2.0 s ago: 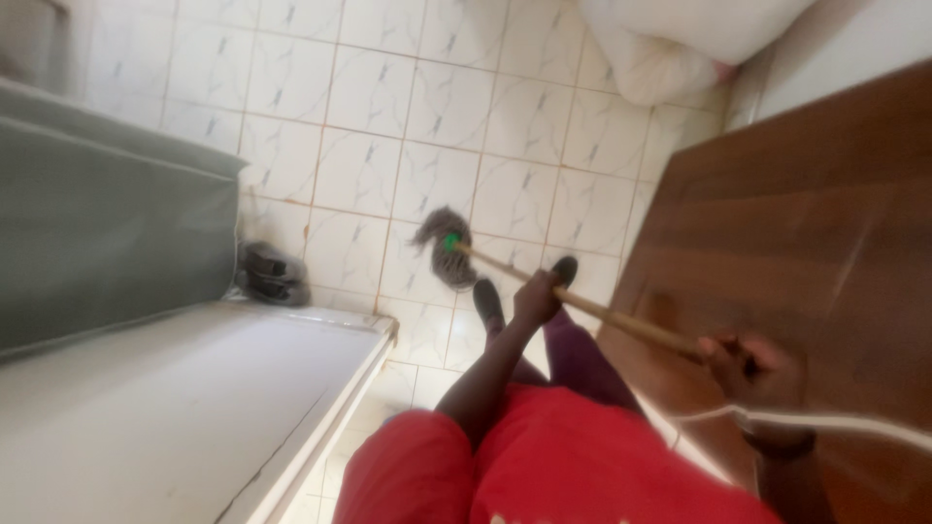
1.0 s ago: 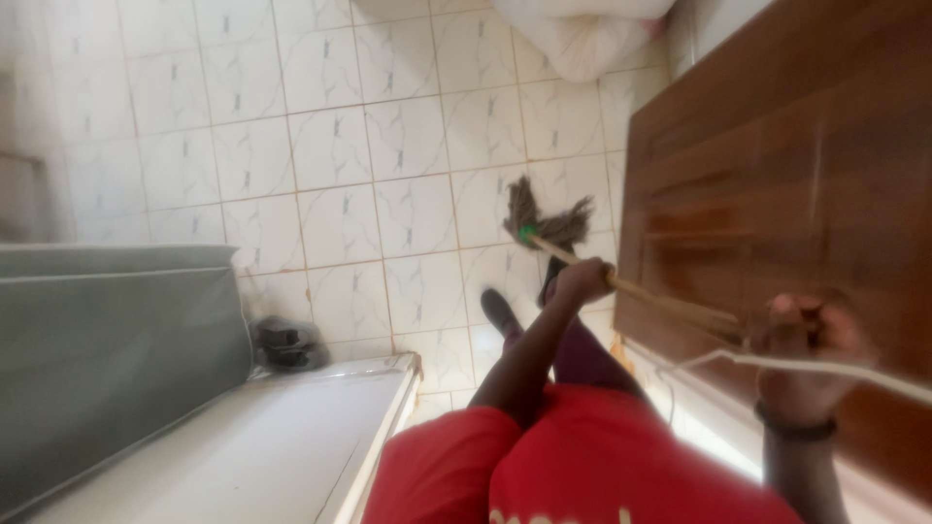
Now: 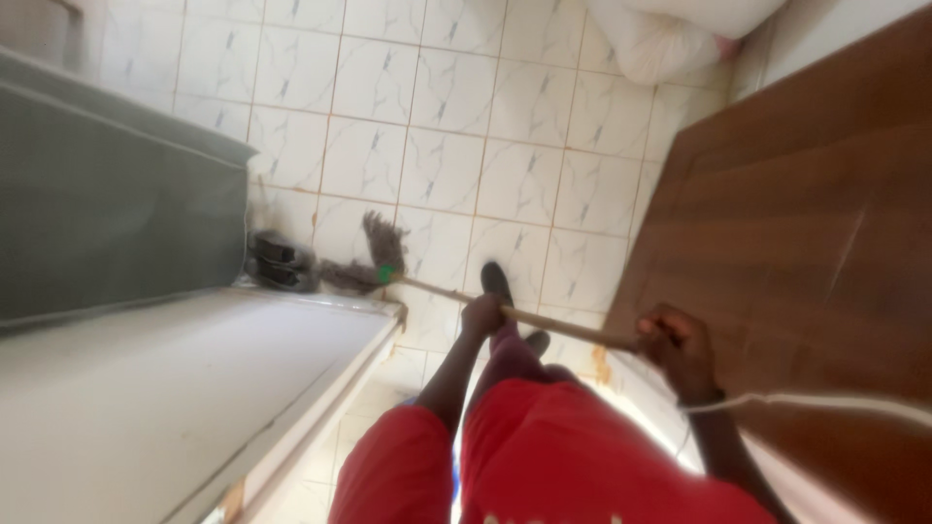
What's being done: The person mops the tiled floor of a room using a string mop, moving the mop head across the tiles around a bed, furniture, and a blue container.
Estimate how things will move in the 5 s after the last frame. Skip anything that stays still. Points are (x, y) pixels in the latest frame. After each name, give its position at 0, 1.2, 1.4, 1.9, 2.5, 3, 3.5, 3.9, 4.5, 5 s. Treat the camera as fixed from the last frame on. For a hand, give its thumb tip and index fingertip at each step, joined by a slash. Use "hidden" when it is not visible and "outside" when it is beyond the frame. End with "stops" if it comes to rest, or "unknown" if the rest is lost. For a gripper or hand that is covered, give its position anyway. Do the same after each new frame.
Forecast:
string mop with wooden handle: (459, 297) (489, 315) (460, 328) (511, 223) (654, 232) (620, 270) (583, 310) (670, 336) (545, 335) (418, 325)
left hand: (506, 312)/(501, 310) (544, 321)/(538, 322) (508, 331)/(497, 330) (542, 247)/(541, 246) (653, 278)/(657, 267) (626, 300)/(618, 301) (590, 335)/(586, 332) (671, 372)/(674, 353) (604, 358)/(599, 348) (475, 317)/(473, 317)
right hand: (646, 326)/(645, 334) (712, 357)/(720, 373) (642, 363)/(642, 373) (646, 319)/(652, 323) (776, 308)/(770, 312) (865, 351)/(867, 345) (773, 442)/(769, 438) outside (813, 475)/(795, 463) (571, 382)/(573, 385)

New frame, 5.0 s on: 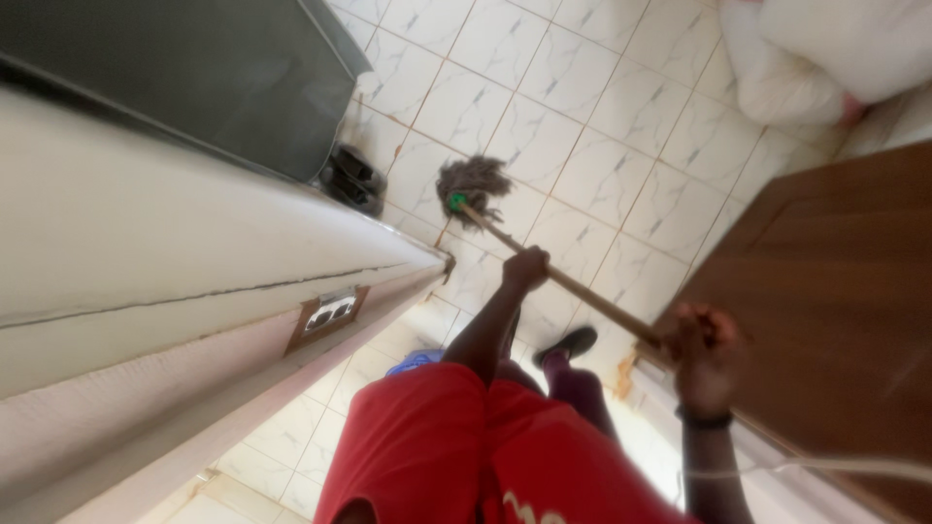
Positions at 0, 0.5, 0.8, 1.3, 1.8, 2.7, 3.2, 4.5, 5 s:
string mop with wooden handle: (510, 242) (531, 280) (535, 241) (461, 237) (532, 272) (652, 330) (541, 290) (682, 248) (704, 186)
left hand: (548, 265)/(545, 266) (582, 308)/(577, 309) (576, 271)/(570, 270) (494, 263)/(491, 258) (563, 310)/(559, 305) (660, 382)/(651, 378) (558, 317)/(551, 320) (680, 286)/(665, 285) (699, 236)/(690, 236)
right hand: (684, 310)/(682, 315) (779, 348)/(780, 339) (742, 360)/(740, 357) (582, 332)/(578, 336) (697, 405)/(693, 410) outside/(879, 516) (728, 425)/(726, 415) (917, 343)/(906, 348) outside

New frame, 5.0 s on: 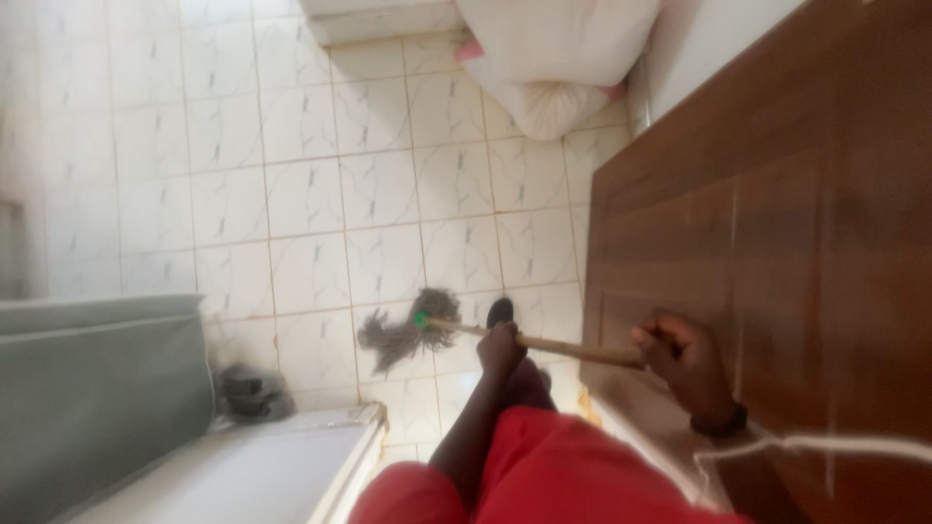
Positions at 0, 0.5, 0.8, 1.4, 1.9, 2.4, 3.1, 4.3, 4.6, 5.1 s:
string mop with wooden handle: (476, 332) (554, 195) (590, 165) (603, 223) (577, 295) (585, 177) (561, 175) (548, 214) (543, 282) (605, 273)
left hand: (523, 335)/(517, 337) (583, 239)/(581, 227) (600, 226)/(604, 209) (626, 275)/(628, 268) (619, 338)/(620, 326) (604, 224)/(606, 224) (574, 222)/(574, 222) (560, 247)/(564, 246) (569, 303)/(570, 306) (623, 311)/(627, 308)
right hand: (638, 338)/(640, 349) (640, 303)/(654, 316) (625, 271)/(631, 275) (700, 214)/(699, 226) (778, 251)/(771, 247) (679, 269)/(681, 270) (715, 271)/(716, 277) (698, 252)/(697, 263) (763, 349)/(760, 357) (743, 396)/(743, 399)

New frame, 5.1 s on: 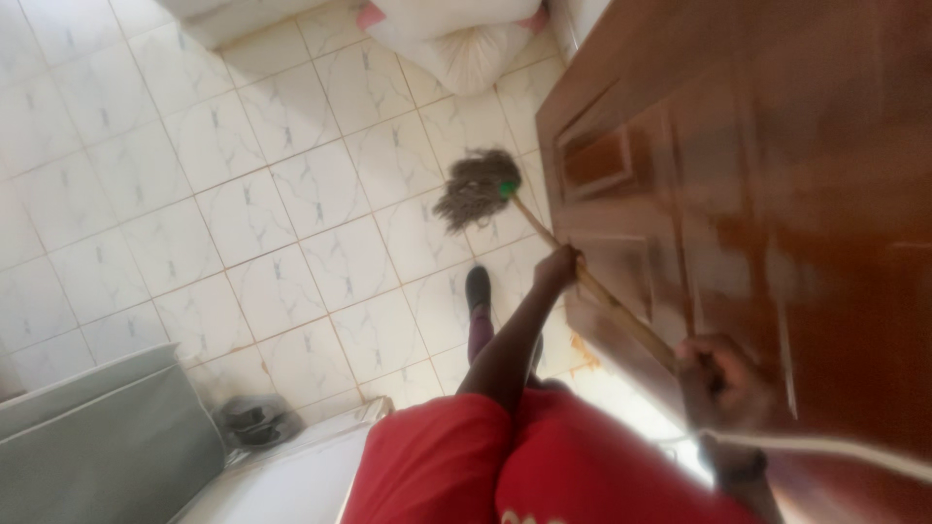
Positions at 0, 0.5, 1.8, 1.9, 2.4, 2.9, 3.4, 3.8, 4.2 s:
string mop with wooden handle: (548, 239) (487, 273) (539, 257) (537, 252) (516, 175) (470, 192) (477, 195) (534, 172) (542, 228)
left hand: (581, 266)/(585, 261) (549, 287)/(545, 283) (571, 290)/(571, 280) (570, 283)/(568, 273) (550, 214)/(552, 212) (496, 221)/(499, 224) (509, 225)/(511, 229) (551, 210)/(550, 207) (571, 260)/(577, 249)
right hand: (688, 351)/(690, 352) (743, 245)/(736, 259) (691, 280)/(675, 279) (696, 292)/(676, 286) (660, 290)/(651, 294) (603, 294)/(606, 303) (613, 298)/(623, 309) (596, 270)/(597, 284) (713, 261)/(709, 276)

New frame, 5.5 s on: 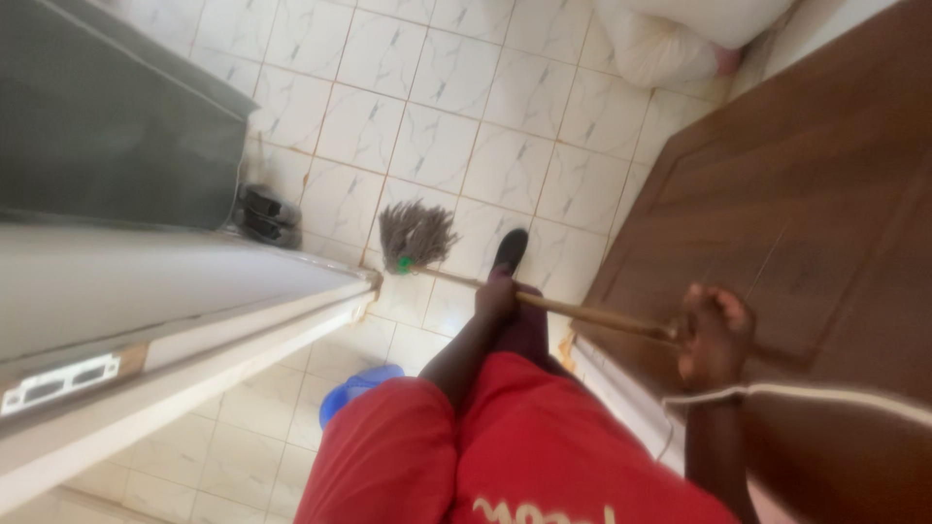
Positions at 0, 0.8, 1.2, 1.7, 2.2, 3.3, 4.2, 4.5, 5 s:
string mop with wooden handle: (469, 282) (422, 210) (339, 239) (370, 276) (465, 287) (410, 291) (518, 311) (587, 339) (560, 363)
left hand: (518, 296)/(519, 291) (472, 232)/(472, 235) (395, 252)/(399, 254) (429, 290)/(429, 291) (517, 327)/(518, 326) (461, 315)/(462, 314) (542, 339)/(541, 335) (597, 359)/(596, 357) (575, 367)/(568, 364)
right hand: (692, 290)/(695, 305) (552, 299)/(556, 316) (453, 287)/(456, 296) (507, 316)/(515, 339) (612, 420)/(610, 430) (624, 341)/(600, 359) (655, 472)/(640, 478) (708, 520)/outside (746, 485)/(730, 495)

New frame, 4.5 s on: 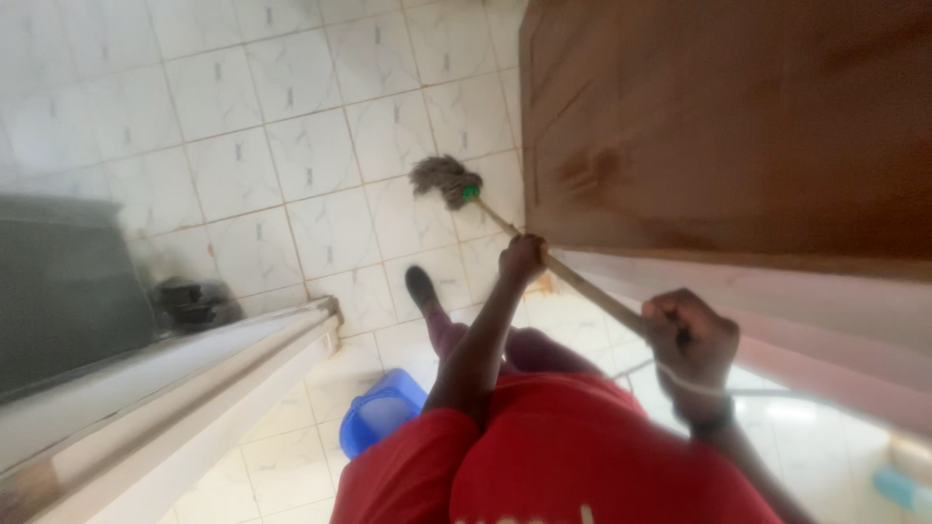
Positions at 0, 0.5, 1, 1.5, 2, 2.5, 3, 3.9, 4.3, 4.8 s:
string mop with wooden handle: (508, 229) (492, 262) (379, 342) (399, 386) (387, 291) (290, 310) (320, 342) (493, 287) (455, 313) (397, 366)
left hand: (542, 250)/(542, 249) (524, 266)/(519, 268) (431, 330)/(425, 331) (482, 365)/(469, 374) (452, 279)/(453, 282) (353, 303)/(352, 303) (383, 334)/(382, 332) (531, 307)/(530, 308) (516, 320)/(511, 319) (466, 355)/(459, 360)
right hand: (656, 306)/(650, 319) (668, 255)/(659, 272) (512, 319)/(507, 327) (632, 366)/(605, 364) (552, 319)/(547, 330) (408, 363)/(413, 368) (452, 363)/(454, 377) (581, 418)/(578, 429) (642, 359)/(620, 376) (601, 360)/(592, 368)

